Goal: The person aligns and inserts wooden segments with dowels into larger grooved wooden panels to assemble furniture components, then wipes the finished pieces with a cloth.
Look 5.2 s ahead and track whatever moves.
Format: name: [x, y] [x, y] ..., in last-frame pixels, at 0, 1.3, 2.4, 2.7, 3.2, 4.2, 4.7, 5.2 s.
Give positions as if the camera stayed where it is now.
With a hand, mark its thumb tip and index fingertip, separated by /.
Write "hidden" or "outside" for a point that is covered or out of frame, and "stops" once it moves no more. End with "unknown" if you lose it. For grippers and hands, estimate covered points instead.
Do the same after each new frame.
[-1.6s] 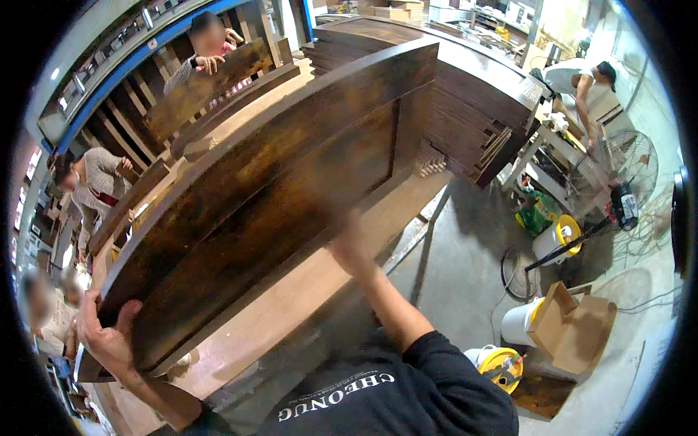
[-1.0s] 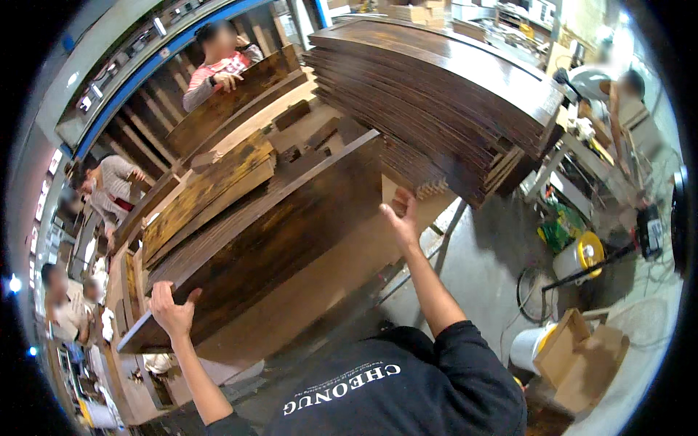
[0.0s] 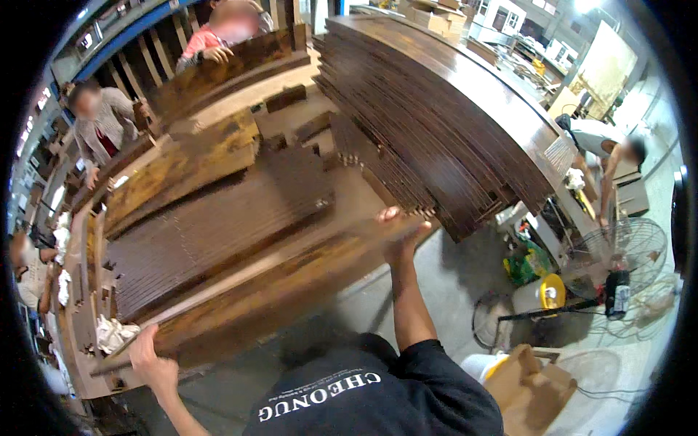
dark stained framed wooden panel: [278, 296] [271, 319] [283, 306] [271, 305] [264, 320] [292, 300] [249, 267] [221, 290]
white wiping cloth: [113, 332] [113, 332] [359, 281] [374, 258] [121, 325] [115, 327] stops
left hand: [165, 349]/[156, 330] [157, 333]/[136, 327] [348, 284]/[346, 279] [398, 302]/[402, 286] [144, 332]/[123, 322] [237, 302]/[215, 281] [198, 304]/[158, 292] [144, 260]/[153, 252]
right hand: [426, 216]/[390, 216] [459, 291]/[435, 282] [389, 321]/[400, 303] [384, 320]/[382, 312] [374, 308]/[362, 306] [394, 308]/[378, 299] [326, 280]/[323, 269] [307, 234]/[309, 224]

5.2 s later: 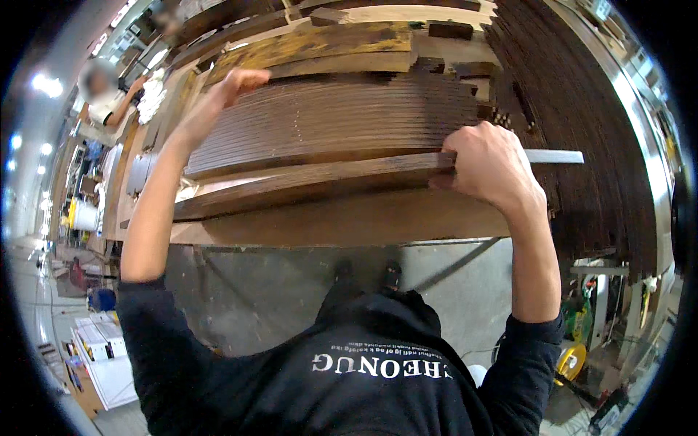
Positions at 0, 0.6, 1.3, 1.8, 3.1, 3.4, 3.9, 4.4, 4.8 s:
dark stained framed wooden panel: [333, 183] [354, 185] [367, 162] [349, 162] [290, 151] [351, 139] [398, 128] [407, 131] [402, 132]
white wiping cloth: [180, 181] [180, 181] [180, 181] [180, 181] [183, 199] [269, 217] [459, 198] [447, 206] [461, 204]
left hand: [258, 115]/[266, 114] [300, 214]/[336, 143] [258, 163]/[249, 131] [256, 168]/[237, 135] [213, 217]/[210, 218] [308, 229]/[305, 226] [500, 217]/[508, 203] [494, 210]/[483, 213] [499, 195]/[492, 193]
right hand: [457, 169]/[461, 160] [460, 173]/[465, 155] [426, 67]/[440, 89] [432, 144]/[441, 126] [490, 147]/[500, 125] [478, 129]/[481, 96] [486, 117]/[487, 94] [489, 120]/[488, 92] [489, 118]/[493, 97]

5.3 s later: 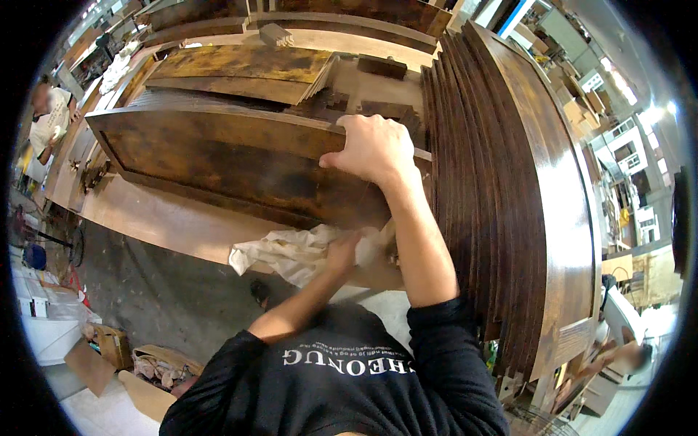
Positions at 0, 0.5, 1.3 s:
white wiping cloth: [300, 252] [286, 252] [354, 248]
left hand: [363, 253]/[360, 234] [290, 250]/[276, 229] [360, 253]/[359, 232]

